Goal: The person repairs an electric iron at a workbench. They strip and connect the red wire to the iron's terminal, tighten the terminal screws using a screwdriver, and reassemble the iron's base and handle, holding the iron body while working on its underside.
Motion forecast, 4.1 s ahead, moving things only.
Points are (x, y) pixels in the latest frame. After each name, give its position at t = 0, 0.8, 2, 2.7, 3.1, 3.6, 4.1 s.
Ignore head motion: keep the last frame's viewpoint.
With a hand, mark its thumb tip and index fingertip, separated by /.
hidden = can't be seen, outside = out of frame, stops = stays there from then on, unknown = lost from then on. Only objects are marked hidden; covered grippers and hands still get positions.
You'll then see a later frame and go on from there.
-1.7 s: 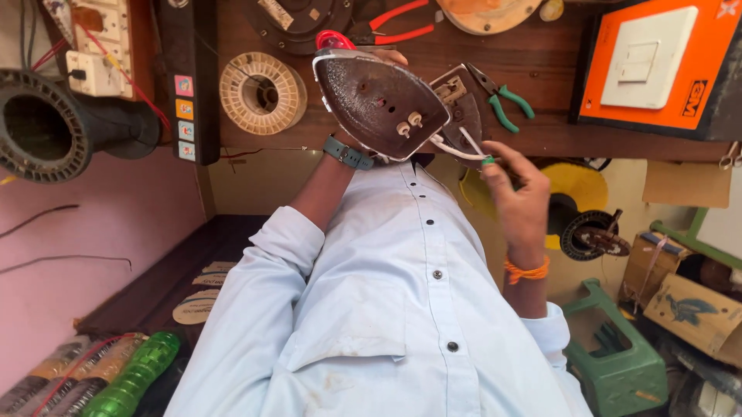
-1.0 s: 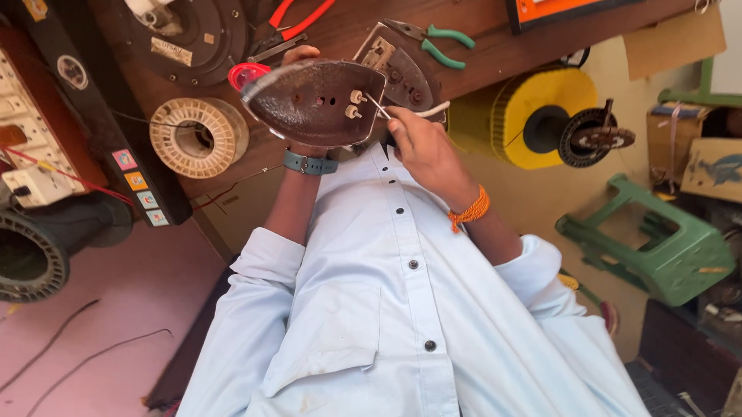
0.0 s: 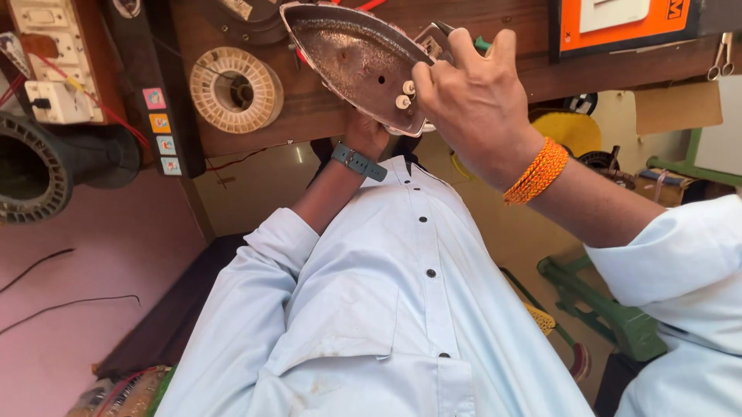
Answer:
electric iron body with red handle: (357, 67) (363, 59) (366, 42) (368, 51) (369, 49) (376, 45) (378, 47)
green-handled screwdriver: (478, 46) hidden (449, 63) (437, 59) (438, 63) (450, 60) (474, 52)
left hand: (376, 81)/(388, 67) (375, 67)/(385, 56) (380, 61)/(378, 48) (379, 61)/(380, 53) (385, 64)/(379, 53) (382, 59)/(390, 51) (418, 94)/(414, 70)
right hand: (439, 91)/(450, 94) (450, 75)/(459, 71) (426, 67)/(442, 60) (429, 76)/(435, 58) (430, 68)/(443, 61) (440, 69)/(451, 60) (450, 54)/(465, 50)

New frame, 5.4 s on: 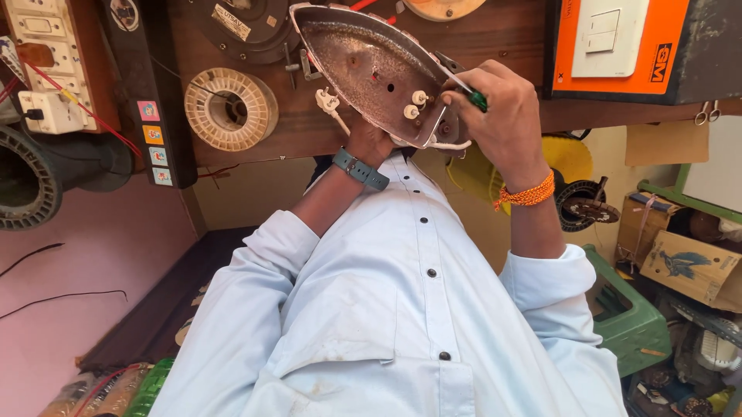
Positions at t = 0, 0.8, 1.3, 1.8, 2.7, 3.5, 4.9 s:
electric iron body with red handle: (370, 72) (370, 69) (410, 66) (398, 62) (391, 70) (404, 67) (406, 117)
green-handled screwdriver: (473, 96) (454, 91) (474, 74) (464, 89) (468, 98) (476, 88) (490, 169)
left hand: (383, 91)/(398, 80) (382, 87)/(391, 76) (399, 75)/(408, 71) (393, 75)/(399, 65) (381, 79)/(382, 71) (395, 77)/(397, 72) (399, 119)/(410, 98)
right hand: (442, 96)/(450, 78) (439, 91)/(446, 88) (452, 79)/(455, 75) (440, 93)/(445, 76) (439, 97)/(442, 90) (449, 89)/(449, 85) (449, 154)/(471, 139)

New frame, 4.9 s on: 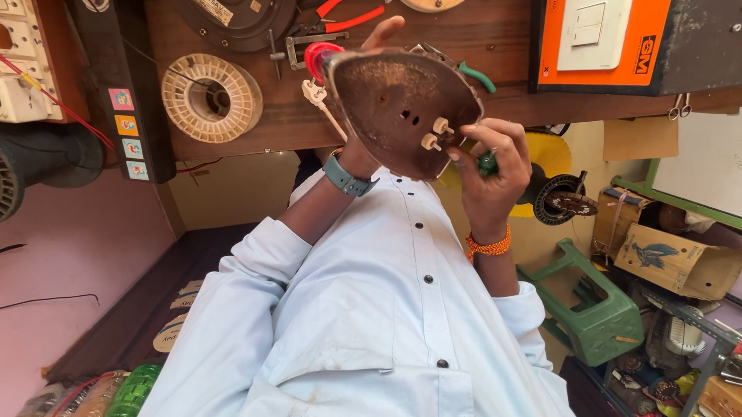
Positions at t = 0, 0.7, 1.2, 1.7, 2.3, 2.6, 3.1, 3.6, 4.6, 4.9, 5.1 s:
electric iron body with red handle: (398, 110) (413, 117) (421, 120) (412, 133) (429, 145) (429, 143) (438, 136) (445, 136) (433, 124) (399, 108) (401, 109)
green-handled screwdriver: (487, 162) (493, 151) (497, 141) (493, 185) (517, 190) (523, 192) (532, 187) (546, 184) (526, 166) (515, 156) (515, 165)
left hand: (391, 112)/(401, 90) (420, 95)/(395, 26) (406, 82)/(402, 24) (404, 111)/(413, 76) (441, 110)/(392, 23) (442, 110)/(391, 30) (442, 97)/(399, 19) (462, 95)/(408, 7) (455, 101)/outside (398, 83)/(436, 59) (399, 102)/(417, 58)
right hand: (444, 146)/(467, 131) (452, 145)/(464, 130) (464, 136)/(464, 132) (458, 182)/(467, 182) (494, 171)/(499, 155) (498, 166)/(498, 162) (496, 157)/(511, 155) (525, 160)/(531, 141) (498, 136)/(514, 121) (487, 130)/(502, 123) (487, 132)/(499, 127)

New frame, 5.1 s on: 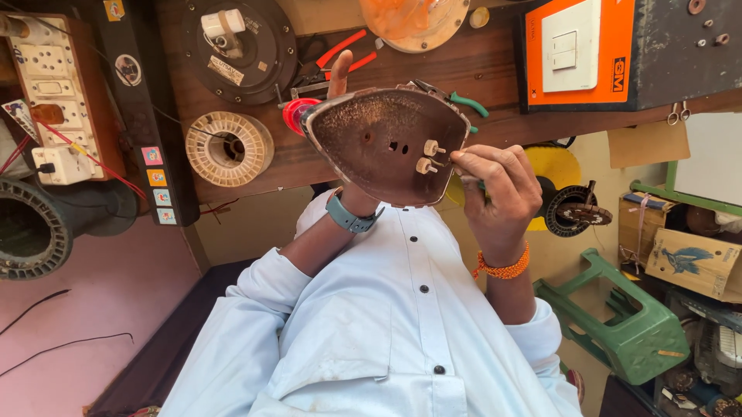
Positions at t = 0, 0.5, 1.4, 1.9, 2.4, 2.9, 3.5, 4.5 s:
electric iron body with red handle: (384, 145) (380, 140) (390, 140) (391, 137) (392, 135) (350, 112) (453, 42) (437, 54)
green-handled screwdriver: (481, 185) (490, 179) (496, 178) (493, 184) (498, 183) (506, 132) (502, 92) (488, 89)
left hand: (381, 139)/(393, 101) (363, 126)/(408, 113) (381, 141)/(405, 119) (374, 139)/(403, 119) (386, 153)/(399, 127) (339, 119)/(368, 95) (438, 26)/outside (430, 36)/(418, 14)
right hand: (455, 159)/(462, 155) (458, 157)/(470, 144) (464, 163)/(477, 146) (455, 160)/(472, 156) (459, 159)/(473, 158) (491, 117)/(487, 117) (494, 67)/(494, 73) (483, 74)/(497, 75)

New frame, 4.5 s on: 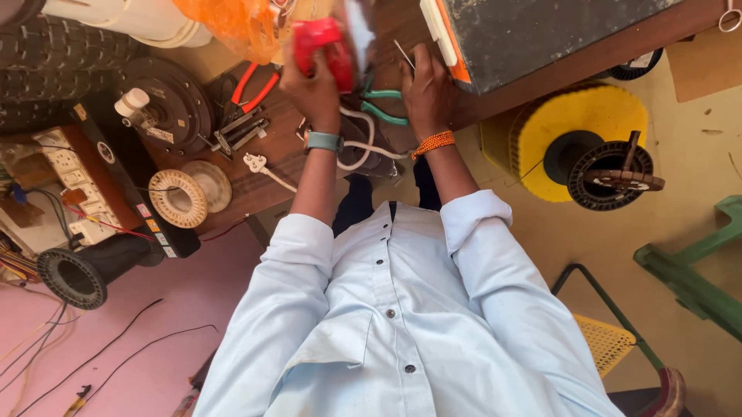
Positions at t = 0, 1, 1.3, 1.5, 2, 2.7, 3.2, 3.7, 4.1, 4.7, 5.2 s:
electric iron body with red handle: (334, 49) (271, 81) (261, 91) (267, 105) (277, 126) (287, 132) (299, 130) (305, 133) (311, 130) (290, 140) (269, 134)
green-handled screwdriver: (410, 65) (418, 79) (381, 97) (362, 140) (321, 178) (329, 189) (316, 194) (331, 192) (293, 204) (291, 184) (253, 214)
left hand: (314, 34)/(292, 17) (251, 71)/(274, 44) (257, 90)/(275, 66) (263, 108)/(270, 85) (273, 123)/(272, 100) (279, 132)/(264, 113) (282, 130)/(274, 125) (284, 133)/(279, 127) (290, 129)/(288, 125) (261, 142)/(253, 121) (254, 154)/(240, 131)
right hand: (398, 49)/(413, 45) (390, 67)/(394, 73) (388, 111)/(378, 84) (368, 144)/(355, 126) (314, 178)/(304, 166) (320, 188)/(316, 178) (313, 200)/(316, 180) (329, 200)/(337, 188) (297, 221)/(296, 193) (282, 191)/(287, 162) (246, 225)/(263, 200)

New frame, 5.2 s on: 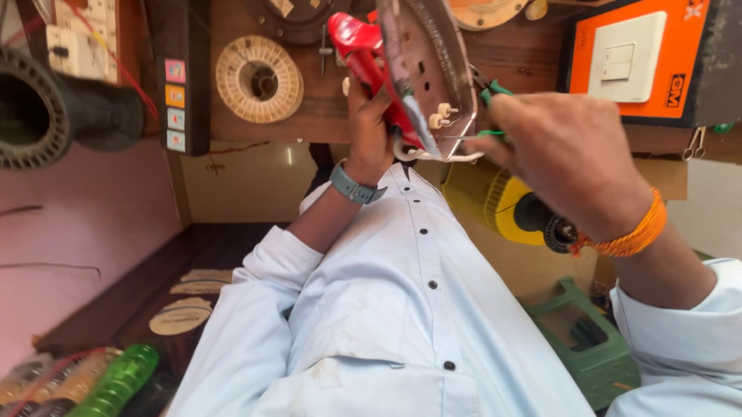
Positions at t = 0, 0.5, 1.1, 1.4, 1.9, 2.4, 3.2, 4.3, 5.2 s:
electric iron body with red handle: (415, 75) (402, 68) (392, 71) (393, 70) (400, 63) (390, 35) (379, 37) (442, 49) (551, 84)
green-handled screwdriver: (487, 136) (486, 144) (487, 138) (459, 139) (489, 149) (478, 99) (533, 80) (565, 40) (565, 40)
left hand: (389, 85)/(378, 56) (383, 90)/(371, 56) (371, 92)/(356, 63) (371, 93)/(356, 62) (380, 88)/(369, 58) (373, 74)/(350, 44) (362, 76)/(342, 44) (407, 70)/(395, 47) (431, 141)/(425, 110)
right hand: (467, 143)/(513, 126) (468, 165)/(501, 132) (475, 148)/(516, 130) (479, 152)/(520, 156) (486, 127)/(523, 137) (453, 105)/(462, 95) (507, 83)/(506, 81) (481, 94)/(512, 14) (618, 133)/(595, 70)

